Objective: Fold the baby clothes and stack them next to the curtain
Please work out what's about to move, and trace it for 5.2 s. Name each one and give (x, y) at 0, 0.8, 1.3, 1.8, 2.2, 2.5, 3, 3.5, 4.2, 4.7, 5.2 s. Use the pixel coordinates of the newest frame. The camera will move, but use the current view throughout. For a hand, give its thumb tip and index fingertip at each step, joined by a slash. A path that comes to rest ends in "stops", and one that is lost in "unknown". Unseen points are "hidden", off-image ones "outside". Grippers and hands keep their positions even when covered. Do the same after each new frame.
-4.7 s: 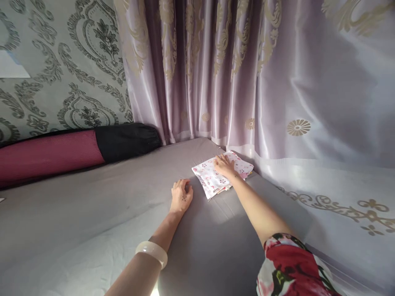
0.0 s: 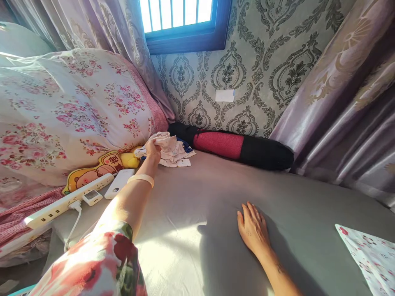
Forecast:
cream patterned long-sleeved baby shirt: (165, 145) (214, 160) (229, 198) (238, 209) (243, 209) (245, 209) (252, 202) (255, 197) (258, 186) (263, 166) (251, 181)
left hand: (157, 137)/(158, 135) (193, 134)/(194, 138) (229, 154)/(232, 157) (247, 167)/(255, 179) (255, 208)/(253, 181) (233, 189)/(233, 188) (221, 167)/(217, 169) (222, 142)/(219, 143) (231, 142)/(228, 144) (231, 141)/(228, 142) (223, 139)/(224, 140)
right hand: (240, 213)/(243, 206) (243, 214)/(243, 204) (268, 200)/(260, 198) (265, 198)/(258, 194) (274, 197)/(267, 192) (281, 197)/(274, 191) (298, 200)/(285, 192) (331, 183)/(325, 180) (322, 168)/(318, 171) (316, 159)/(312, 162) (313, 159)/(307, 160)

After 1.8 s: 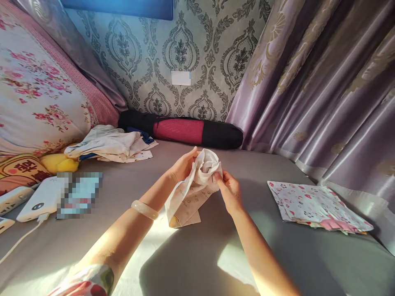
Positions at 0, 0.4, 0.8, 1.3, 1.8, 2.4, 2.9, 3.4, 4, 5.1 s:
cream patterned long-sleeved baby shirt: (195, 187) (200, 187) (202, 186) (203, 179) (202, 173) (208, 163) (211, 145) (204, 160) (202, 168) (200, 202)
left hand: (200, 148)/(208, 158) (208, 183)/(207, 160) (192, 171)/(191, 170) (171, 151)/(170, 154) (164, 123)/(165, 125) (179, 124)/(178, 127) (180, 122)/(179, 125) (175, 123)/(177, 124) (152, 134)/(158, 130) (175, 165)/(180, 162)
right hand: (216, 173)/(213, 170) (223, 170)/(219, 167) (229, 169)/(225, 165) (236, 168)/(230, 164) (255, 149)/(253, 149) (251, 139)/(251, 142) (248, 133)/(247, 135) (248, 133)/(245, 135) (257, 152)/(253, 149) (224, 169)/(223, 170)

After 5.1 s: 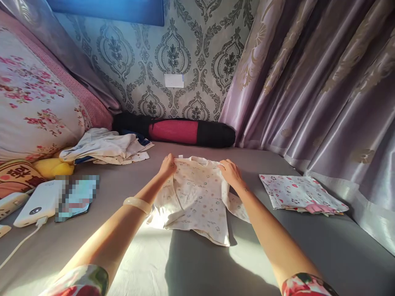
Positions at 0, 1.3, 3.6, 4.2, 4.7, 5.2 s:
cream patterned long-sleeved baby shirt: (197, 197) (198, 195) (193, 191) (195, 189) (194, 191) (199, 189)
left hand: (173, 164)/(177, 161) (183, 160)/(183, 161) unknown
right hand: (219, 165)/(218, 166) (206, 162)/(207, 162) (253, 173)/(252, 168) (224, 212)/(233, 225) (230, 219)/(238, 226) (196, 198)/(196, 185)

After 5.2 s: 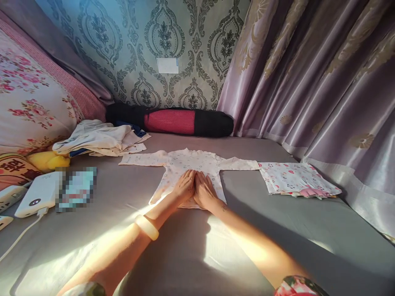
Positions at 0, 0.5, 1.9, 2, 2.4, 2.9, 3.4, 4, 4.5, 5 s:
left hand: (194, 181)/(197, 174) (183, 177)/(179, 170) (194, 159)/(193, 154) (195, 161)/(195, 155) (196, 162)/(197, 156) unknown
right hand: (194, 186)/(194, 174) (204, 180)/(209, 171) (206, 157)/(208, 153) (212, 157)/(214, 154) (236, 162)/(237, 158) (245, 167)/(248, 166) (246, 167)/(252, 167) (249, 167)/(253, 166) (249, 167)/(248, 164) (250, 161)/(251, 158)

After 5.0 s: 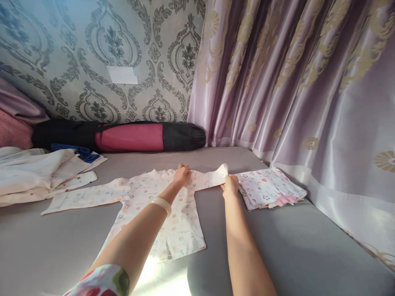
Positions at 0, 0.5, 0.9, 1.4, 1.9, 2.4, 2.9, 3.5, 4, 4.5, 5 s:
left hand: (188, 172)/(190, 171) (189, 183)/(192, 180) (194, 186)/(191, 175) (191, 188)/(190, 174) (147, 186)/(154, 177) (142, 179)/(146, 173) (147, 188)/(153, 182) (143, 187)/(148, 179) (145, 186)/(146, 179) (158, 188)/(156, 179) (154, 186)/(154, 178)
right hand: (225, 175)/(226, 171) (225, 176)/(227, 168) (216, 164)/(219, 155) (189, 165)/(192, 155) unknown

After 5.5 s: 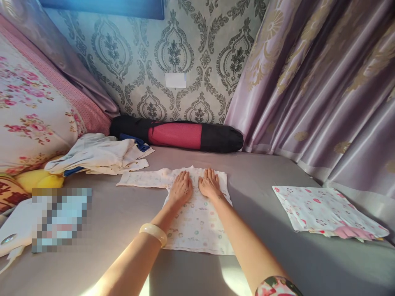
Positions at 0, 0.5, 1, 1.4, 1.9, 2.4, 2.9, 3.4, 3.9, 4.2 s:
left hand: (189, 181)/(189, 173) (183, 178)/(184, 169) (184, 179)/(185, 170) (193, 183)/(192, 176) (196, 186)/(196, 177) (196, 185)/(194, 177) (195, 184)/(190, 175) (181, 173)/(179, 168) (146, 173)/(144, 168) (133, 175)/(125, 174)
right hand: (200, 178)/(206, 170) (185, 176)/(185, 169) (187, 178)/(187, 169) (198, 180)/(199, 173) (202, 184)/(202, 175) (206, 183)/(209, 175) (213, 182)/(221, 177) (191, 181)/(193, 172) (180, 182)/(182, 174) (178, 180)/(177, 174)

